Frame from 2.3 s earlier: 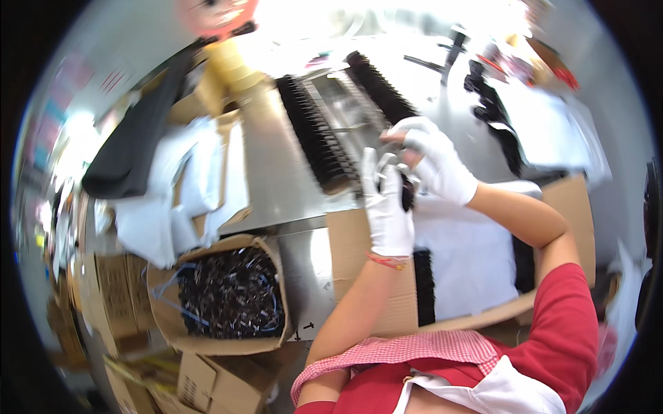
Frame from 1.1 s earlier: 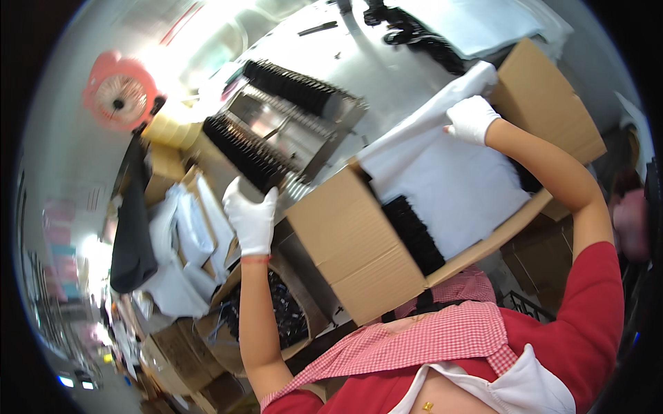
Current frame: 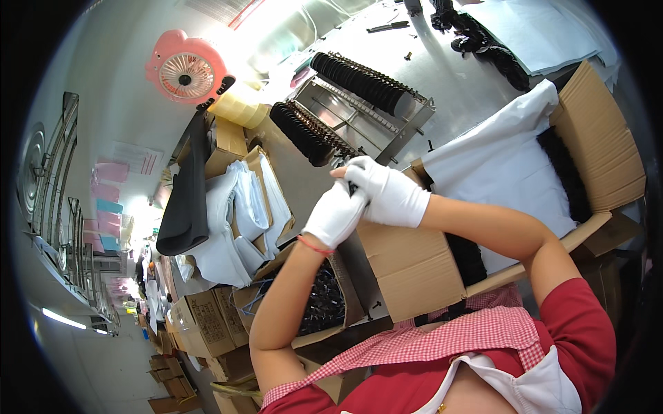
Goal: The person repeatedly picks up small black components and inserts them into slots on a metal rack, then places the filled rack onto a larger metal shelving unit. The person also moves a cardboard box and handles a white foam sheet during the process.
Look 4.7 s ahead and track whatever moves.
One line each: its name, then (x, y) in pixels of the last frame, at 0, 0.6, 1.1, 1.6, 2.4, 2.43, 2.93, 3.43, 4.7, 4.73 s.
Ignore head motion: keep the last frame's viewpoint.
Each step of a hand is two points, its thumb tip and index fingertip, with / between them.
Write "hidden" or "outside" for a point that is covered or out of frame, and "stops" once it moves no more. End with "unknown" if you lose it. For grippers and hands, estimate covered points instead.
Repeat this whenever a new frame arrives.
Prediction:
stack of dark lenses: (352, 186) (377, 145) (345, 169) (371, 149) (366, 139) (364, 144) (369, 156) (357, 137) hidden hidden
left hand: (364, 196)/(348, 182) (333, 144)/(323, 146) (339, 158)/(345, 159) (315, 127)/(306, 127) (299, 130)/(290, 125) (287, 128)/(272, 121) (299, 114)/(296, 109) (273, 109)/(271, 108) (451, 199)/(448, 198) (450, 194)/(447, 196)
right hand: (354, 207)/(337, 175) (375, 161)/(363, 146) (341, 190)/(324, 141) (373, 168)/(361, 150) (359, 159)/(349, 137) (360, 164)/(349, 143) (377, 173)/(357, 158) (349, 154)/(343, 127) (466, 190)/(457, 180) (462, 186)/(453, 177)

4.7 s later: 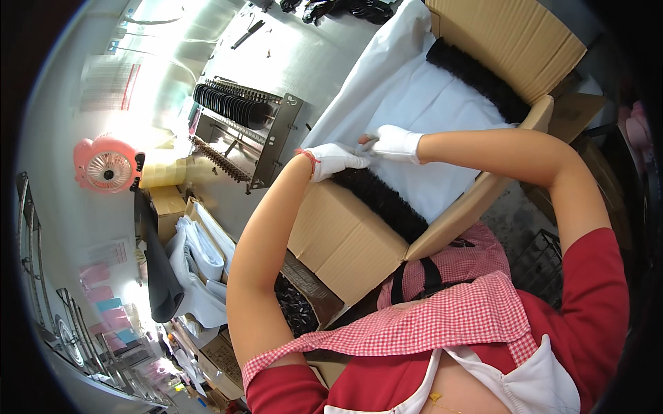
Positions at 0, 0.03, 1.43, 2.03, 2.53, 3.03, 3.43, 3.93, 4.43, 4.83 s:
stack of dark lenses: (230, 107) (230, 107) (230, 107) (262, 134) (262, 139) (253, 119) (250, 132) (252, 140) (248, 127) (252, 140)
left hand: (361, 165)/(363, 164) (359, 160)/(361, 163) (270, 110)/(261, 109) (259, 140)/(255, 145) (254, 99)/(235, 101) (229, 130)/(228, 121) (218, 114)/(213, 116) (222, 99)/(216, 102) (227, 120)/(229, 122) (213, 97)/(204, 97)
right hand: (372, 150)/(363, 143) (367, 148)/(358, 143) (281, 183)/(264, 158) (258, 149)/(243, 127) (271, 142)/(250, 139) (243, 146)/(228, 114) (250, 141)/(236, 123) (255, 143)/(243, 138) (244, 140)/(231, 118) (253, 147)/(238, 133)

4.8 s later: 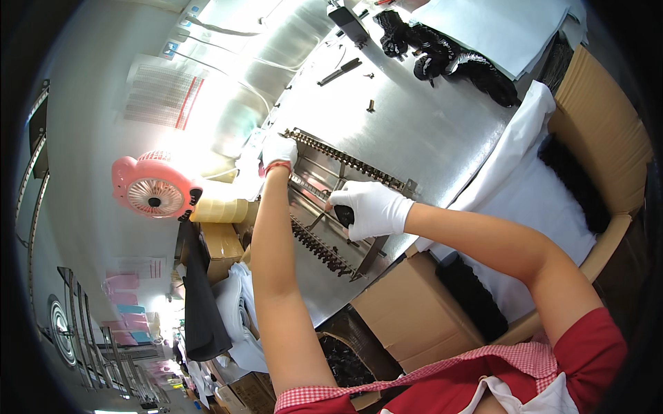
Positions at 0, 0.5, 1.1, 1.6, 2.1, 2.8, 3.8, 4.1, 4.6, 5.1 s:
slotted metal rack: (327, 202) (327, 202) (327, 202) (322, 206) (271, 283) (287, 386) (328, 393) (332, 393) (350, 374) (445, 323)
stack of dark lenses: (344, 215) (352, 229) hidden hidden hidden hidden hidden hidden hidden hidden
pair of thin metal rods: hidden (326, 226) (326, 226) (318, 212) (328, 273) (340, 341) (302, 374) (376, 272) hidden hidden
left hand: (290, 144)/(278, 141) (347, 216)/(342, 208) (454, 248)/(447, 237) (468, 227)/(448, 229) (358, 277)/(293, 301) (299, 388)/(260, 380) (334, 399)/(304, 387) (333, 407)/(306, 390) (340, 397)/(305, 372) (399, 360)/(400, 309)
right hand: (348, 228)/(329, 206) (345, 248)/(334, 206) (505, 251)/(486, 230) (393, 228)/(373, 215) (308, 277)/(315, 245) (355, 261)/(364, 266) (309, 338)/(314, 336) (371, 176)/(371, 190) unknown

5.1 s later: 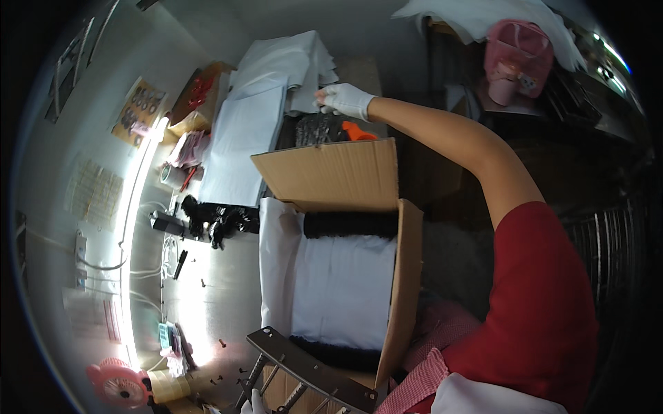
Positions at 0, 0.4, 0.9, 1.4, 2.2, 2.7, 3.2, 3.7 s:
slotted metal rack: (300, 383) (405, 295) (534, 358) (568, 371) hidden hidden hidden hidden
left hand: outside/(253, 388) (387, 350)/(399, 305) (417, 315)/(444, 287) (408, 268)/(399, 232) (411, 258)/(406, 233) (366, 244)/(366, 222) (332, 241)/(339, 217) (358, 248)/(362, 226)
right hand: (316, 99)/(315, 96) (424, 358)/(408, 332) (531, 360)/(537, 355) (555, 397)/(570, 380) unknown

